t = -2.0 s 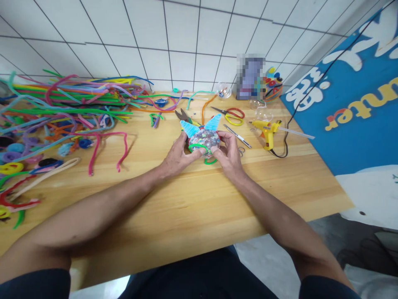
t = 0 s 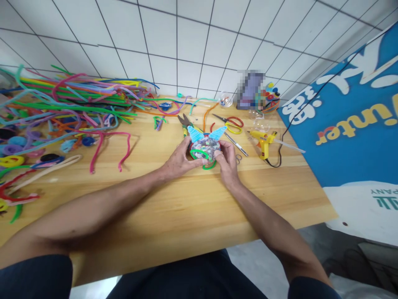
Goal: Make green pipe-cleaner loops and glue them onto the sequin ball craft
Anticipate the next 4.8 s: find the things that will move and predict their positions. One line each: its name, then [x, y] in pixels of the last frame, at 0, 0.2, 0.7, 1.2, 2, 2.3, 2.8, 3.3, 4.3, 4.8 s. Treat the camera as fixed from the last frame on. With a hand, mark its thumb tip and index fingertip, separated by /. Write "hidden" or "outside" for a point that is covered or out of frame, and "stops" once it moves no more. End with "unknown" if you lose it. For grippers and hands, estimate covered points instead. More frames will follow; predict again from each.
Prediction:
sequin ball craft with blue ears: [205, 149] [205, 149] [205, 149] [210, 150] [204, 145] [196, 134] stops
green pipe-cleaner loop: [209, 165] [209, 165] [209, 165] [209, 165] [209, 165] [209, 165] [209, 165] [206, 156] [221, 167] [202, 159]
left hand: [208, 162]/[201, 142] [209, 162]/[201, 142] [207, 160]/[199, 142] [207, 157]/[200, 144] [208, 157]/[198, 135] [198, 139]/[188, 125] [202, 138]/[188, 125] unknown
right hand: [215, 150]/[217, 143] [215, 151]/[218, 143] [216, 152]/[220, 142] [230, 141]/[226, 146] [212, 155]/[219, 144] [225, 149]/[228, 142] [214, 156]/[215, 150] [209, 158]/[208, 162] [218, 159]/[218, 156] [204, 158]/[205, 159]

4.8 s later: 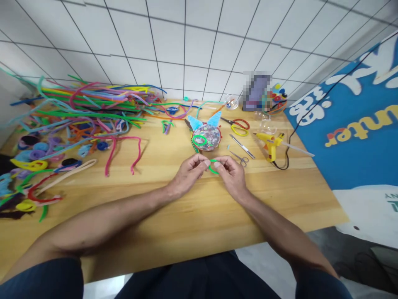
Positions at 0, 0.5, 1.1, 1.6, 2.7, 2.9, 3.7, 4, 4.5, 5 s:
green pipe-cleaner loop: [213, 166] [217, 162] [222, 158] [223, 159] [217, 158] [215, 160] [210, 167] [208, 169] [211, 165] [212, 163]
left hand: [212, 161]/[207, 167] [211, 159]/[205, 165] [213, 162]/[207, 166] [212, 161]/[208, 168] [216, 168]/[206, 169] [215, 167]/[204, 169] [212, 162]/[203, 166] [214, 165]/[205, 169] [211, 158]/[200, 167] [202, 149]/[199, 161]
right hand: [212, 162]/[212, 163] [220, 158]/[221, 160] [215, 164]/[215, 168] [218, 163]/[219, 169] [210, 167]/[216, 173] [209, 170]/[216, 175] [210, 174]/[215, 177] [209, 176]/[213, 179] [212, 168]/[216, 173] [215, 164]/[219, 171]

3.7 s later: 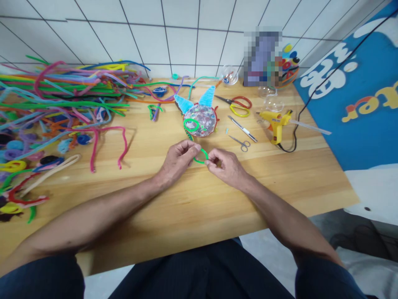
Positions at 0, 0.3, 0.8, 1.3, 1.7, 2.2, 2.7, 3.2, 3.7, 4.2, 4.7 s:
green pipe-cleaner loop: [200, 155] [198, 158] [201, 152] [204, 150] [208, 149] [210, 148] stops
left hand: [206, 149]/[198, 153] [209, 152]/[201, 157] [205, 144]/[195, 156] [193, 134]/[194, 149] [193, 133]/[194, 150] [202, 143]/[193, 154] [201, 142]/[199, 149] [205, 145]/[198, 151] [203, 137]/[193, 155] [203, 138]/[199, 153] [203, 139]/[190, 157]
right hand: [207, 162]/[212, 165] [206, 165]/[210, 167] [209, 155]/[213, 160] [212, 151]/[216, 159] [215, 150]/[219, 157] [218, 149]/[222, 157] stops

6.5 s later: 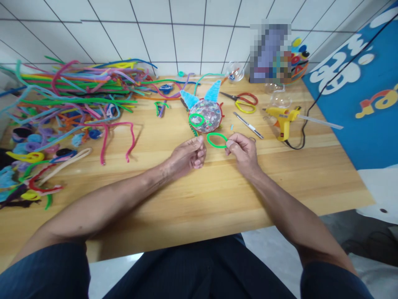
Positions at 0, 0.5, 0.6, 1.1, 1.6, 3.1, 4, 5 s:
left hand: [207, 133]/[200, 149] [208, 132]/[192, 156] [208, 138]/[193, 155] [215, 144]/[204, 153] [210, 138]/[207, 151] [206, 128]/[204, 161] [198, 125]/[203, 165] [215, 165]/[215, 149]
right hand: [225, 142]/[228, 151] [225, 143]/[228, 150] [225, 143]/[228, 151] [226, 141]/[229, 150] [225, 141]/[229, 150] [205, 146]/[209, 153] [226, 141]/[230, 151] [361, 214]/[360, 223]

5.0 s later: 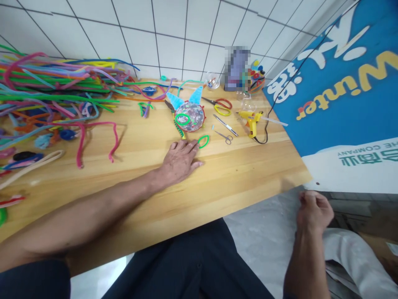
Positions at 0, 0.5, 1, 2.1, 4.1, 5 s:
green pipe-cleaner loop: [203, 142] [203, 142] [203, 142] [206, 145] [203, 152] [197, 145]
left hand: [201, 161]/[200, 147] [200, 157]/[197, 153] [205, 164]/[203, 148] [208, 164]/[205, 151] [197, 157]/[199, 157] [196, 139]/[191, 151]

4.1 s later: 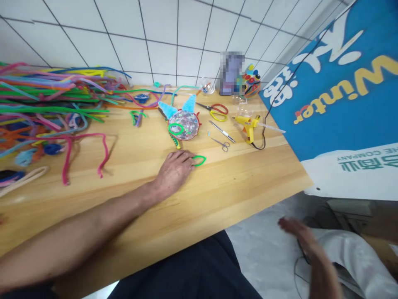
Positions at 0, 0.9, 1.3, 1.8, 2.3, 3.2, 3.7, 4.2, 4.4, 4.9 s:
green pipe-cleaner loop: [198, 160] [191, 156] [193, 162] [195, 156] [199, 178] [205, 167] [202, 148] [202, 148] [200, 152] [195, 148]
left hand: [192, 166]/[194, 165] [190, 150]/[185, 161] [196, 157]/[187, 164] [196, 157]/[188, 158] [194, 155]/[185, 168] [192, 153]/[170, 169] [183, 157]/[174, 166] [146, 144]/[137, 142] [199, 160]/[187, 159] [200, 150]/[187, 152]

